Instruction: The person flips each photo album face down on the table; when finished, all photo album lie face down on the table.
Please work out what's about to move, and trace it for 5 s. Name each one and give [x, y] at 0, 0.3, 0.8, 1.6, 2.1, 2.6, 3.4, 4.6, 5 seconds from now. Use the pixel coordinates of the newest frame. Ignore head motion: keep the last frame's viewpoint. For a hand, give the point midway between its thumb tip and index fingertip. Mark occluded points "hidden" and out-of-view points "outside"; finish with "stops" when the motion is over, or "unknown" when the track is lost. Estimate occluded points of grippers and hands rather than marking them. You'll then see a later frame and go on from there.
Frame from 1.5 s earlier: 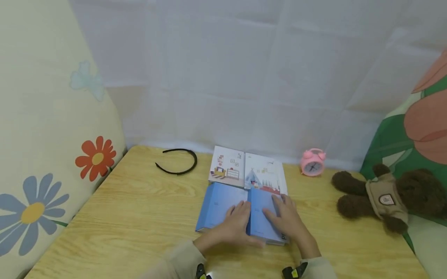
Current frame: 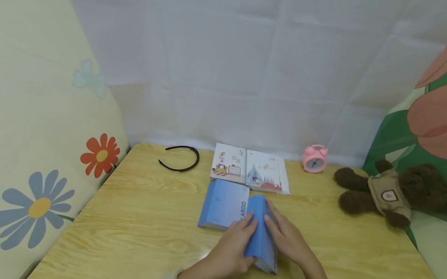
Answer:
blue Polaroid photo album: [261, 234] [263, 231] [265, 232] [280, 241] [278, 246] stops
blue Polaroid photo album: [224, 205] [224, 205] [224, 205] [224, 205] [224, 205] [227, 206] [226, 223] [226, 218] [227, 217]
left hand: [243, 237] [251, 238] [259, 243] [256, 253] [247, 250] [201, 209] [197, 225] [209, 219] [217, 225]
right hand: [251, 203] [256, 199] [256, 199] [278, 216] [271, 218] [224, 195] [220, 211] [218, 187] [220, 186]

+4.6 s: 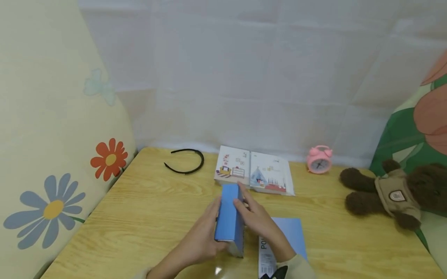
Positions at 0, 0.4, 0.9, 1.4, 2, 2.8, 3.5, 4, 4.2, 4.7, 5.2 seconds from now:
blue Polaroid photo album: [230, 219] [231, 218] [231, 228] [232, 234] [233, 242] stops
white illustrated photo album with blue spine: [270, 174] [270, 174] [270, 174] [270, 174] [271, 174] [271, 182] [268, 175] [271, 177] [270, 176] [279, 182] [280, 190]
left hand: [213, 219] [221, 226] [213, 238] unknown
right hand: [221, 188] [224, 187] [231, 204] unknown

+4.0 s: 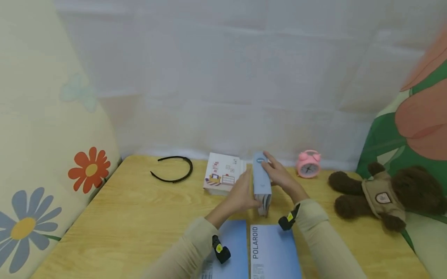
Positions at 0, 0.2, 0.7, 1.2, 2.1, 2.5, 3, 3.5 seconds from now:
white illustrated photo album with blue spine: [262, 183] [261, 182] [270, 188] [272, 196] stops
left hand: [246, 185] [248, 192] [247, 197] unknown
right hand: [250, 155] [249, 155] [262, 167] [259, 175] [215, 163] [210, 164] [211, 148] [214, 149]

